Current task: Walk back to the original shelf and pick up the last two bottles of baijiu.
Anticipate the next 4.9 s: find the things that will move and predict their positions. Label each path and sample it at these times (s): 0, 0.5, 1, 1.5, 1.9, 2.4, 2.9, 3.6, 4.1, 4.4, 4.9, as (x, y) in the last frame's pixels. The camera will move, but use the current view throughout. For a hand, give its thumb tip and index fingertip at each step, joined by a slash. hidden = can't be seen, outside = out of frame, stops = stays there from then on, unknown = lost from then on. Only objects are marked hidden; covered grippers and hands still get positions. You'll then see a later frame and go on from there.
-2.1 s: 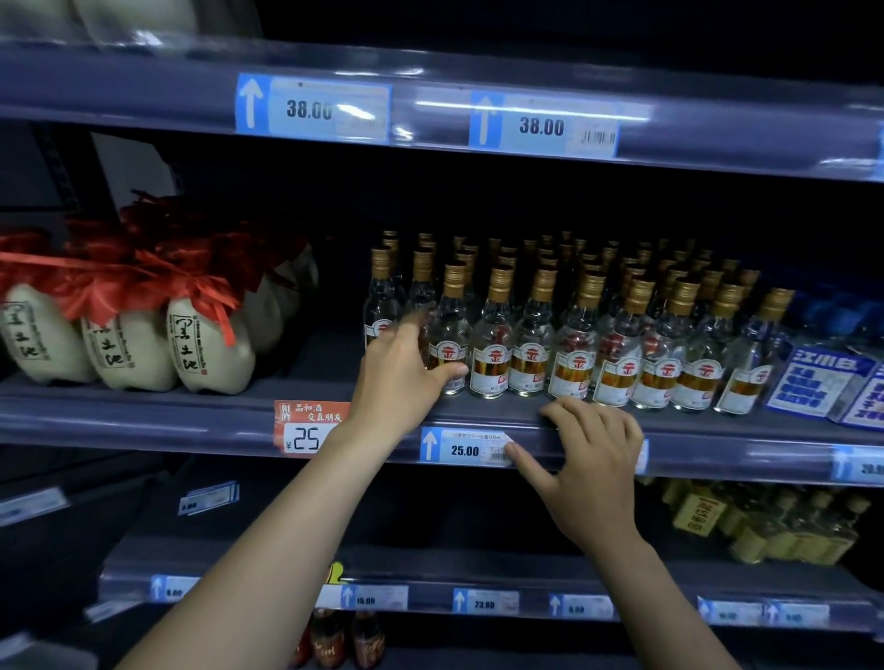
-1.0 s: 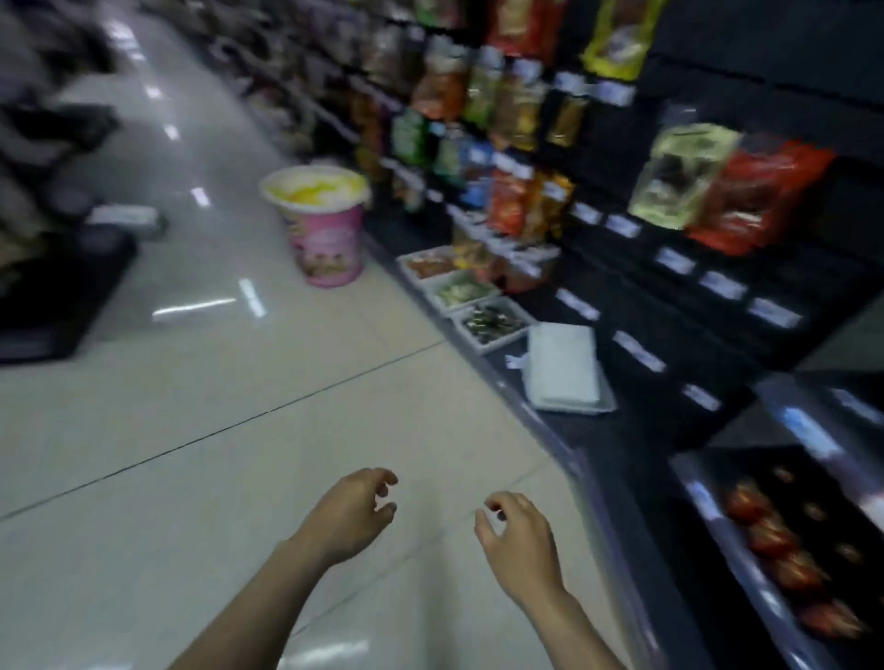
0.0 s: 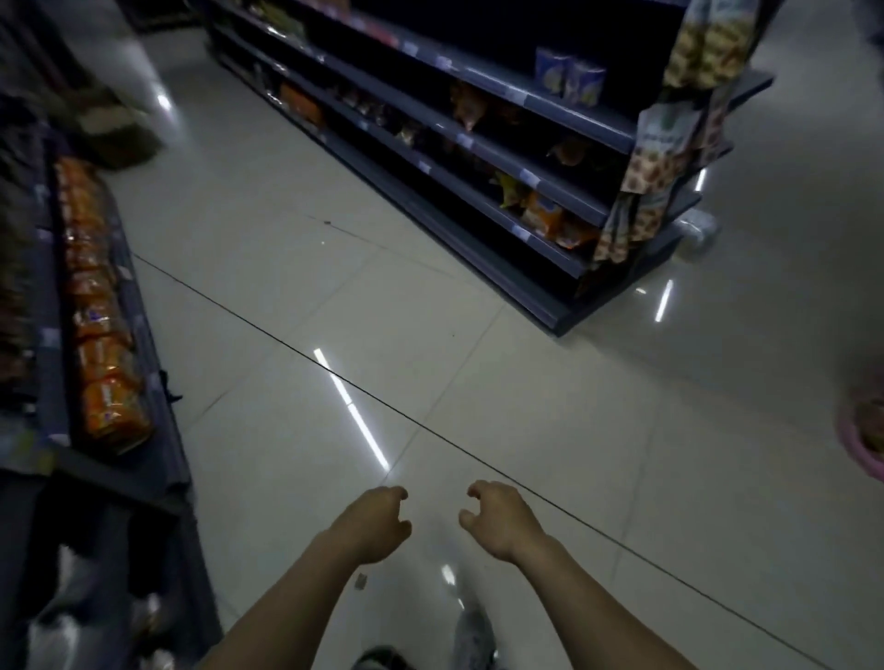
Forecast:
left hand: (409, 522)/(401, 490) (364, 304)/(358, 298) (350, 197)/(347, 196) (380, 62)/(378, 66) outside outside outside outside outside outside outside
right hand: (459, 513)/(471, 492) (399, 304)/(410, 301) (378, 203)/(388, 206) (399, 65)/(408, 69) outside outside outside outside outside outside outside

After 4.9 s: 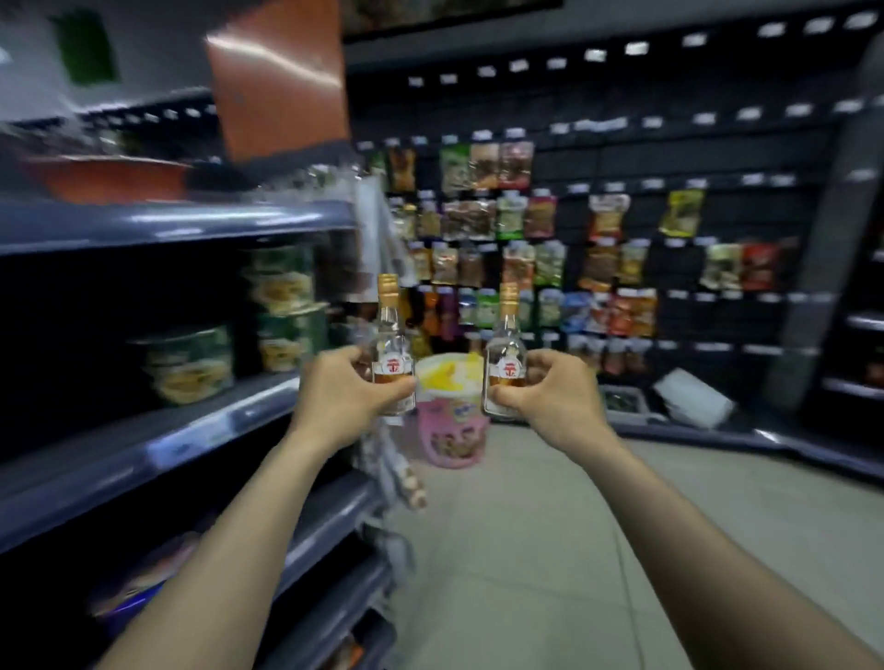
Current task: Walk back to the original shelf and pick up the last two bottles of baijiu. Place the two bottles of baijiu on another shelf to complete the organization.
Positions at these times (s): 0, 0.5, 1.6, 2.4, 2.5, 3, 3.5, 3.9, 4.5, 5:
small clear baijiu bottle with gold cap: (392, 352) (652, 367) (876, 322) outside outside outside outside outside stops
small clear baijiu bottle with gold cap: (506, 358) (717, 372) outside outside outside outside outside stops
left hand: (416, 386)/(390, 378) (668, 383)/(652, 375) outside/(878, 323) outside outside outside outside outside outside outside
right hand: (487, 396)/(504, 381) (702, 396)/(715, 379) outside outside outside outside outside outside outside outside

